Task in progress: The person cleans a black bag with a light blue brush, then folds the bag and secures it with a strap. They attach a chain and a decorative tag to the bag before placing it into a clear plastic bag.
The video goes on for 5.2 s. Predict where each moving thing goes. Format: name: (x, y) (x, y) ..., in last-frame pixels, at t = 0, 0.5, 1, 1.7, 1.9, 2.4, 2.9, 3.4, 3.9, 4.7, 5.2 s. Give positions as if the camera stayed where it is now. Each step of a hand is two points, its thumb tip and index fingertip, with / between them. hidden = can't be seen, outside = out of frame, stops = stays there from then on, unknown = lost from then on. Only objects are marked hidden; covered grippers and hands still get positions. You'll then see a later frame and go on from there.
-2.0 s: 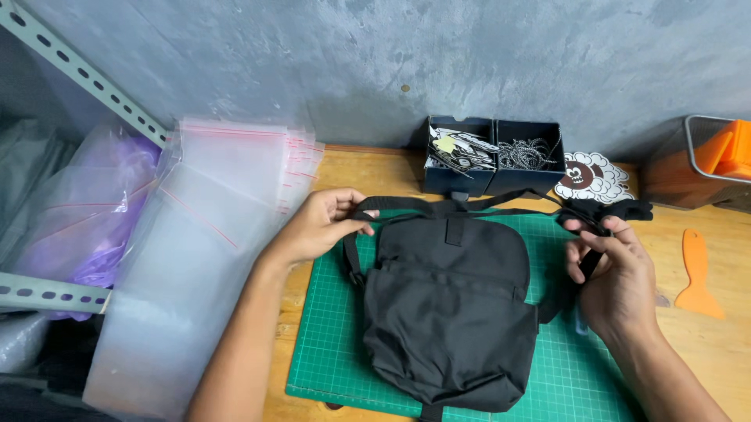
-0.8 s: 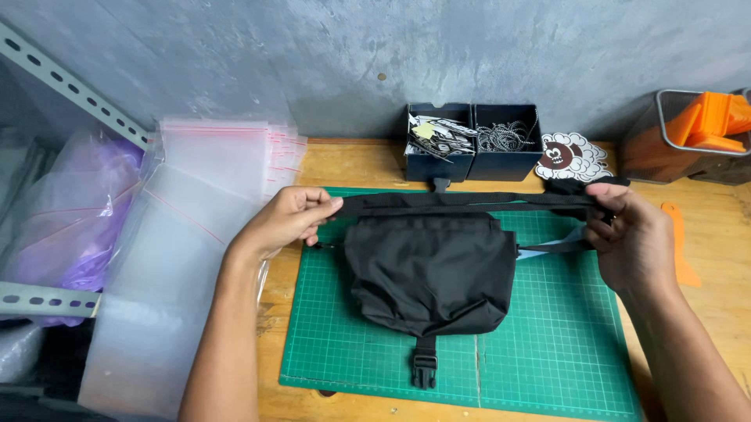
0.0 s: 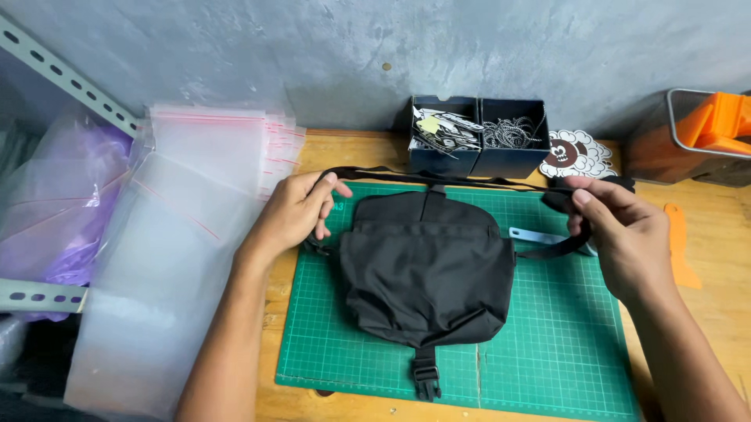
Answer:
black fabric sling bag: (427, 270) (427, 275) (427, 280) (428, 304) (426, 302) (425, 305) (425, 307) (441, 310) (442, 312) (436, 303) (439, 309)
left hand: (332, 176)/(348, 198) (337, 176)/(335, 185) (369, 208)/(374, 192) (389, 224)/(386, 234) (381, 237)/(376, 239) (357, 258)/(361, 226) (363, 273)/(367, 230) (365, 264)/(383, 210) (375, 269)/(382, 241) (371, 267)/(360, 248) (378, 215)/(373, 225)
right hand: (579, 194)/(570, 182) (564, 200)/(553, 193) (464, 251)/(467, 233) (458, 250)/(459, 242) (465, 229)/(462, 209) (384, 258)/(371, 257) (370, 267)/(372, 258) (393, 265)/(395, 260) (403, 262)/(401, 256) (517, 280)/(516, 281) (458, 236)/(462, 221)

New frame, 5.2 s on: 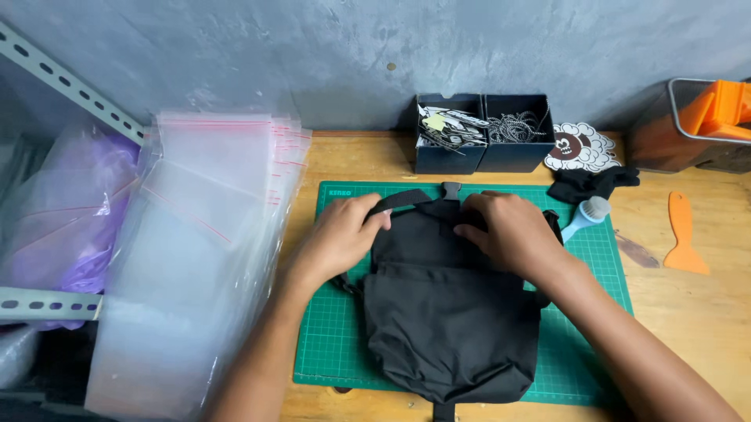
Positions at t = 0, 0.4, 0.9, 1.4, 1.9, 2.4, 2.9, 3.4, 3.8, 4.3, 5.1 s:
left hand: (387, 214)/(382, 225) (368, 193)/(358, 223) (361, 182)/(351, 223) (397, 186)/(398, 208) (416, 221)/(416, 210) (408, 224)/(420, 193) (420, 238)/(422, 213) (417, 290)/(413, 275) (423, 278)/(418, 279) (424, 277)/(429, 278) (429, 267)/(420, 267)
right hand: (466, 233)/(469, 218) (473, 235)/(480, 217) (474, 214)/(470, 209) (444, 222)/(450, 212) (443, 210)/(440, 158) (462, 216)/(437, 197) (448, 250)/(451, 246) (452, 244)/(458, 246) (454, 257)/(444, 263) (446, 264)/(428, 267) (451, 297)/(448, 307)

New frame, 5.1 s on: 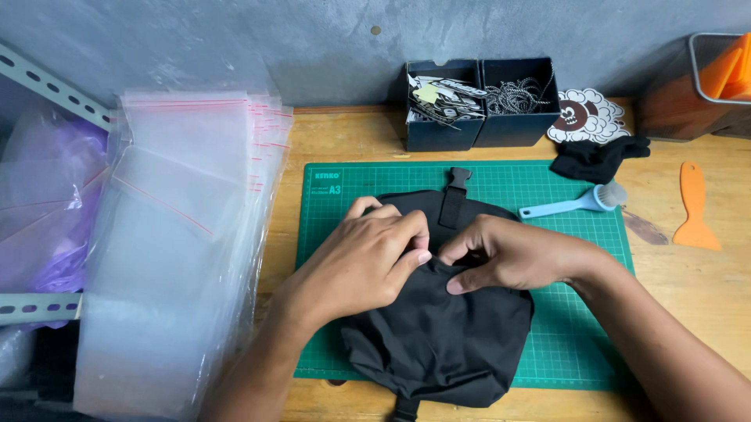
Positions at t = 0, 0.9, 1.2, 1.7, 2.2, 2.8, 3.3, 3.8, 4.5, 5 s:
black fabric sling bag: (439, 300) (449, 292) (447, 294) (448, 278) (442, 257) (443, 253) (443, 257) (441, 260) (437, 264) (441, 268)
left hand: (422, 255)/(413, 255) (377, 275)/(377, 246) (399, 283)/(411, 253) (417, 253)/(386, 266) (416, 218)/(414, 212) (357, 220)/(362, 213) (378, 241)/(388, 206) (386, 238)/(398, 225) (417, 230)/(400, 232) (418, 239)/(415, 229)
right hand: (447, 285)/(444, 296) (449, 280)/(451, 295) (452, 287)/(453, 296) (445, 246)/(441, 254) (449, 217)/(453, 227) (446, 218)/(444, 222) (442, 227)/(440, 230) (431, 244)/(428, 235) (438, 226)/(444, 229) (465, 172)/(473, 144)

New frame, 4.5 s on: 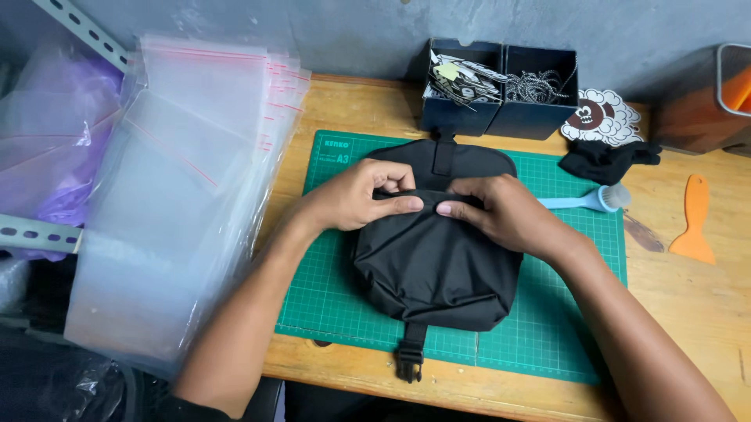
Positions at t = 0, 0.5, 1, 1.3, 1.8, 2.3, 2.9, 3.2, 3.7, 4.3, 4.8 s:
black fabric sling bag: (437, 241) (439, 248) (425, 274) (430, 267) (440, 267) (442, 256) (437, 232) (437, 216) (451, 200) (455, 194) (437, 213)
left hand: (421, 205)/(405, 205) (421, 215)/(420, 206) (382, 204)/(373, 200) (389, 237)/(403, 213) (413, 283)/(430, 237) (419, 268)/(441, 229) (424, 241)/(442, 197) (422, 313)/(455, 207) (408, 227)/(440, 175) (412, 227)/(440, 173) (422, 233)/(430, 195)
right hand: (443, 206)/(448, 210) (476, 157)/(488, 130) (462, 254)/(436, 236) (472, 238)/(445, 223) (424, 372)/(418, 354) (429, 310)/(421, 303) (438, 269)/(451, 286) (471, 255)/(456, 238) (451, 277)/(440, 263) (449, 278)/(451, 269) (437, 317)/(432, 307)

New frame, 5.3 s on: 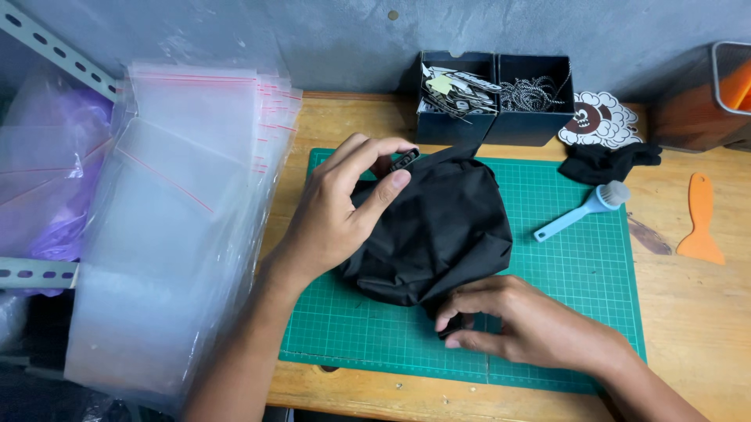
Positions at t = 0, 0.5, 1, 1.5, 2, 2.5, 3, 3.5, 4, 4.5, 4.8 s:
black fabric sling bag: (428, 230) (458, 243) (384, 243) (385, 243) (372, 243) (379, 245) (376, 243) (379, 242) (376, 242) (378, 237) (373, 236)
left hand: (403, 173)/(410, 151) (252, 212)/(313, 201) (356, 183)/(357, 204) (318, 141)/(351, 144) (293, 166)/(311, 176) (415, 232)/(417, 192) (456, 222)/(451, 226) (467, 228)/(461, 222) (446, 235)/(446, 228) (443, 230)/(446, 233) (448, 247)/(458, 237)
right hand: (444, 348)/(438, 334) (479, 255)/(464, 251) (480, 249)/(471, 241) (480, 247)/(483, 217) (494, 233)/(497, 194) (491, 231)/(496, 196) (501, 230)/(502, 200) (495, 247)/(499, 204) (456, 258)/(463, 211) (474, 243)/(469, 224) (460, 268)/(471, 215)

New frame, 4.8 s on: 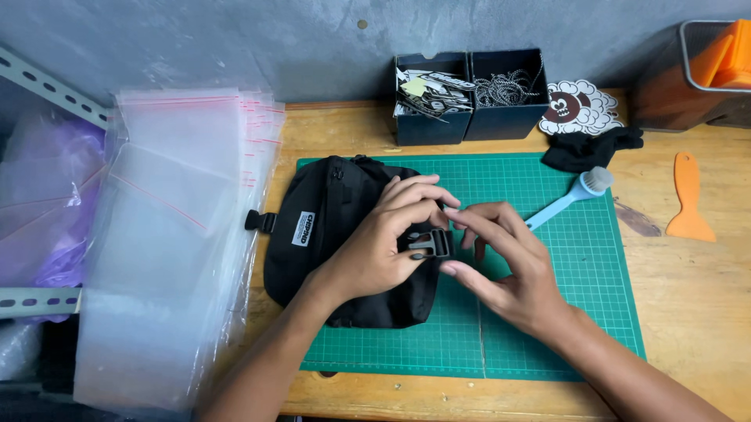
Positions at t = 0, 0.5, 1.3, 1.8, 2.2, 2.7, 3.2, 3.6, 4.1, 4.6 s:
black fabric sling bag: (357, 241) (367, 245) (366, 242) (453, 164) (436, 219) (444, 223) (442, 222) (438, 222) (432, 221) (428, 215)
left hand: (433, 246)/(440, 235) (359, 189)/(365, 171) (321, 185)/(316, 178) (360, 231)/(376, 147) (398, 230)/(411, 214) (420, 239)/(434, 211) (415, 231)/(430, 206) (417, 236)/(431, 212) (420, 250)/(438, 222) (447, 284)/(446, 220)
right hand: (443, 266)/(450, 213) (474, 232)/(471, 222) (441, 258)/(406, 228) (496, 207)/(469, 254) (458, 266)/(502, 289) (485, 271)/(521, 213) (470, 289)/(451, 259) (457, 260)/(464, 268) (456, 260)/(465, 273) (448, 250)/(456, 264)

